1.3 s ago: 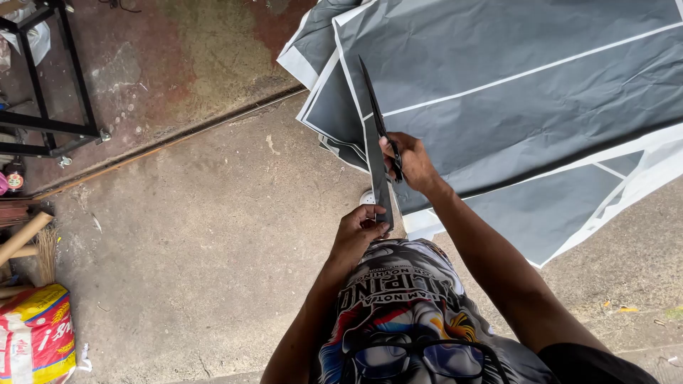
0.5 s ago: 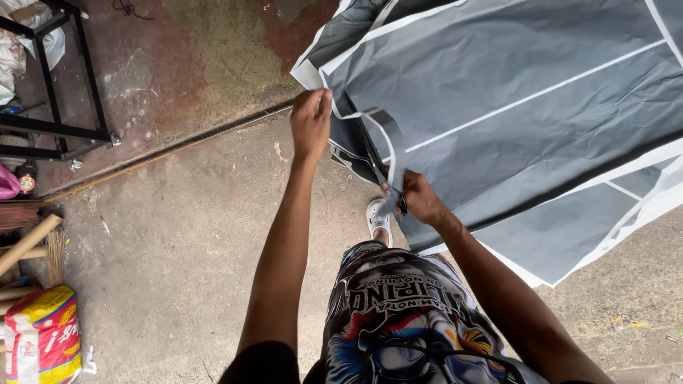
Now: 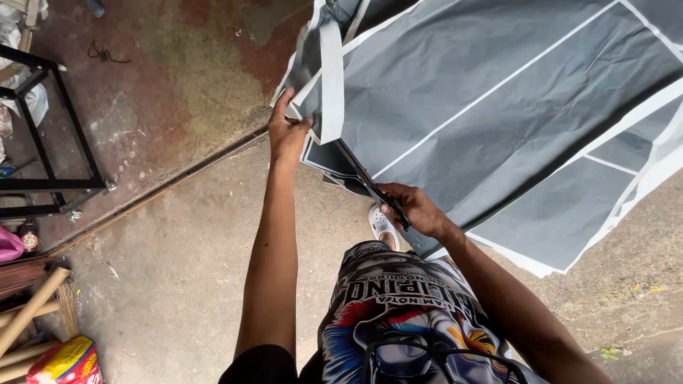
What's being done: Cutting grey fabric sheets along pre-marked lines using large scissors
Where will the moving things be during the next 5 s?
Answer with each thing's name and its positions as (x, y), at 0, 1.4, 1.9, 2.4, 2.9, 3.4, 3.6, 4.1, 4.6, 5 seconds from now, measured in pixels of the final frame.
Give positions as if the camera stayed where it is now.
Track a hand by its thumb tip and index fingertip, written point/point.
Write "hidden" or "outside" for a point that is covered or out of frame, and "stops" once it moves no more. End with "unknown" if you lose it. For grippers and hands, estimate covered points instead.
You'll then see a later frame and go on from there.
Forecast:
large black scissors: (371, 187) (361, 170) (359, 175) (478, 239) (525, 260) (534, 263) (527, 266) (490, 251) (472, 242) (482, 246)
grey sheet with one white line: (502, 87) (499, 93) (505, 136) stops
narrow grey and white strip: (331, 80) (320, 109) (307, 128) (284, 218) (345, 266) (368, 251) (376, 257) (353, 249) (377, 274) (368, 256)
left hand: (310, 120)/(291, 90) (318, 133)/(296, 98) (296, 153)/(279, 127) (291, 266)/(293, 261) (346, 275)/(342, 266) (374, 299)/(376, 290) (389, 299)/(394, 295) (350, 270)/(354, 281) (403, 271)/(391, 282) (382, 261)/(373, 255)
right hand: (381, 211)/(374, 187) (369, 182)/(361, 170) (365, 195)/(359, 177) (475, 269)/(476, 252) (519, 286)/(518, 268) (531, 288)/(532, 272) (526, 289)/(528, 274) (496, 279)/(493, 260) (479, 278)/(483, 259) (486, 279)/(491, 263)

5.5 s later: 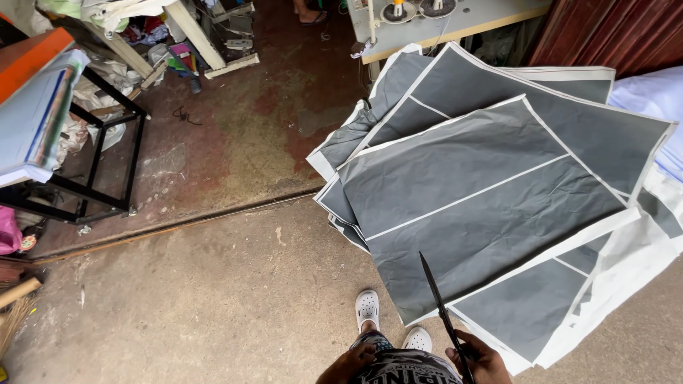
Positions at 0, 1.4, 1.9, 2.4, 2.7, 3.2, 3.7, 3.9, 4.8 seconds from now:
large black scissors: (444, 316) (314, 326) (287, 339) (342, 334) (439, 354) (631, 372) (568, 265) (554, 279) (607, 266)
grey sheet with one white line: (473, 195) (473, 195) (473, 195) (473, 195) (473, 195) (493, 206) (554, 229) (546, 226) (575, 224)
left hand: (374, 358)/(376, 348) outside outside/(272, 377) (176, 303)/(160, 284) (407, 321)/(404, 299) (481, 297)/(487, 280) (453, 302)/(480, 299) (438, 291)/(460, 290) (559, 325)/(534, 346)
right hand: (447, 348)/(451, 335) (330, 350)/(330, 326) (304, 359)/(308, 335) (343, 371)/(352, 347) outside/(444, 367) outside/(602, 381) (585, 290)/(589, 262) (589, 284)/(575, 269) (621, 286)/(648, 276)

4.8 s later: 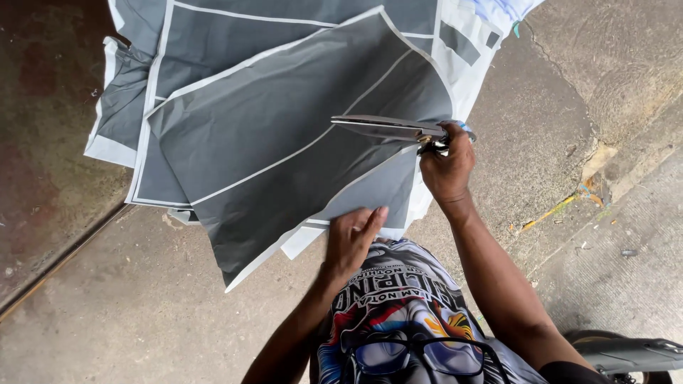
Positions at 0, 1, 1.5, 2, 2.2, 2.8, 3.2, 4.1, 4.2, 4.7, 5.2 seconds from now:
large black scissors: (411, 131) (437, 156) (484, 105) (480, 21) outside (475, 3) (475, 3) outside outside outside (518, 73)
grey sheet with one white line: (309, 144) (299, 171) (304, 195) (280, 184) (280, 185) (288, 191) (323, 103) (333, 116) (328, 116) (311, 129) (283, 127)
left hand: (383, 211)/(376, 235) (326, 171)/(328, 165) (333, 243)/(345, 234) (334, 277)/(338, 265) (351, 280)/(354, 281) (343, 281)/(342, 281) (305, 216)/(299, 216) (343, 222)/(335, 223) (330, 209)/(323, 220) (315, 235)/(314, 232) (383, 195)/(380, 199)
right hand: (430, 141)/(441, 126) (409, 171)/(418, 163) (444, 129)/(456, 136) (469, 62)/(477, 52) (463, 31)/(472, 31) (420, 85)/(411, 80) (473, 78)/(470, 77) (477, 40)/(481, 33) (461, 44)/(463, 43) (468, 42)/(475, 29) (506, 109)/(509, 109)

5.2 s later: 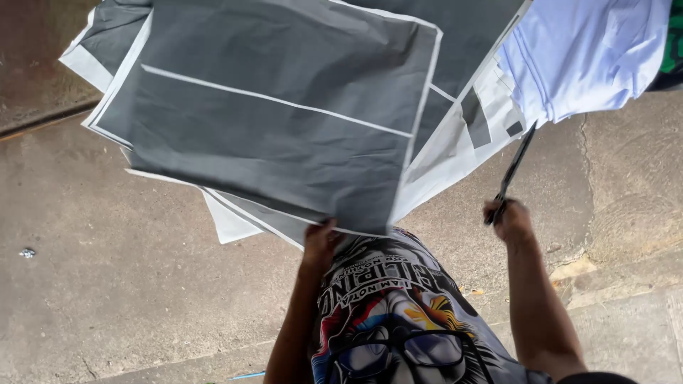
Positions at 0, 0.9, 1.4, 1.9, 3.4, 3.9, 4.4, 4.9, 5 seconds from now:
large black scissors: (508, 179) (419, 254) (407, 249) (402, 256) (418, 151) (433, 107) (518, 108) (602, 179) (572, 172)
grey sheet with one white line: (283, 105) (311, 93) (299, 99) (299, 103) (293, 141) (285, 154) (369, 106) (558, 60) (542, 63)
left hand: (334, 222)/(331, 223) (386, 201)/(381, 198) (388, 214)/(382, 218) (395, 205)/(401, 195) (370, 247)/(387, 248) (353, 268)/(375, 268) (359, 245)/(369, 235) (307, 229)/(303, 219) (300, 226)/(293, 214)
right hand: (489, 200)/(492, 201) (411, 278)/(415, 284) (399, 270)/(406, 277) (397, 276)/(404, 279) (405, 152)/(413, 167) (417, 111)/(426, 132) (504, 111)/(507, 103) (597, 157)/(603, 158) (581, 153)/(582, 149)

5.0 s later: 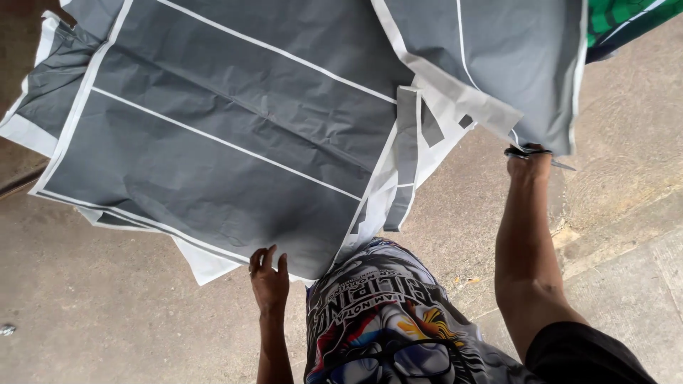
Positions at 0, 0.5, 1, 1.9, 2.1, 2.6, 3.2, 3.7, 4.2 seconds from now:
large black scissors: (536, 155) (518, 155) (495, 235) (432, 302) (409, 269) (322, 165) (451, 131) (334, 324) (249, 342)
grey sheet with one white line: (486, 59) (474, 81) stops
grey sheet with two white lines: (251, 107) (254, 121) (275, 116) (212, 190) (191, 197) (168, 222) (294, 114) (280, 119) (288, 162)
left hand: (284, 255)/(275, 245) (263, 257)/(254, 260) (168, 213)/(168, 209) (133, 297)/(115, 309) (106, 310)/(98, 328) (151, 349)/(154, 341) (310, 244)/(316, 237) (220, 279)/(212, 272) (225, 282)/(205, 268)
right hand: (542, 134)/(542, 130) (521, 144)/(507, 152) (492, 235)/(481, 240) (419, 305)/(419, 318) (384, 289)/(395, 290) (331, 206)/(328, 206) (437, 178)/(450, 169) (346, 357)/(355, 354) (250, 383)/outside

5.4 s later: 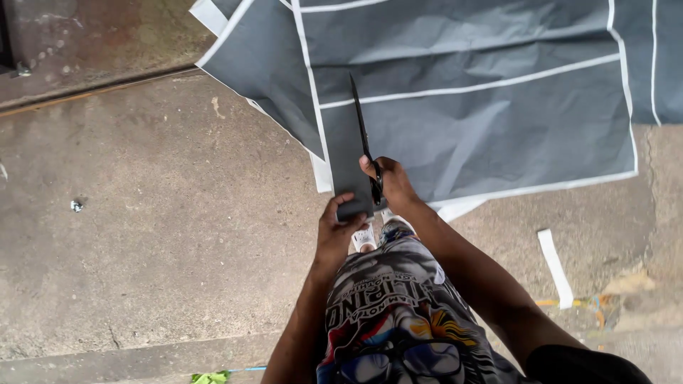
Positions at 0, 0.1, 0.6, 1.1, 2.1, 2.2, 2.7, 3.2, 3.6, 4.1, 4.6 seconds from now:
large black scissors: (365, 144) (363, 128) (350, 69) (349, 55) (335, 31) (337, 42) (337, 51) (340, 35) (335, 8) outside outside
grey sheet with two white lines: (470, 48) (469, 50) (457, 29) (456, 22) (453, 18) (453, 18) (458, 40) (457, 21) (451, 9) outside outside
left hand: (363, 214)/(352, 194) (366, 216)/(354, 197) (368, 226)/(357, 208) (358, 224)/(358, 219) (317, 200)/(309, 177) (300, 144)/(290, 126) outside outside outside outside (282, 22)/outside
right hand: (363, 156)/(371, 178) (359, 141)/(370, 161) (347, 78)/(363, 101) (345, 63)/(369, 87) (340, 50)/(345, 75) (339, 59)/(345, 87) (342, 76)/(349, 98) (344, 63)/(350, 82) (340, 30)/(348, 63) (319, 3)/(330, 25) outside/(316, 14)

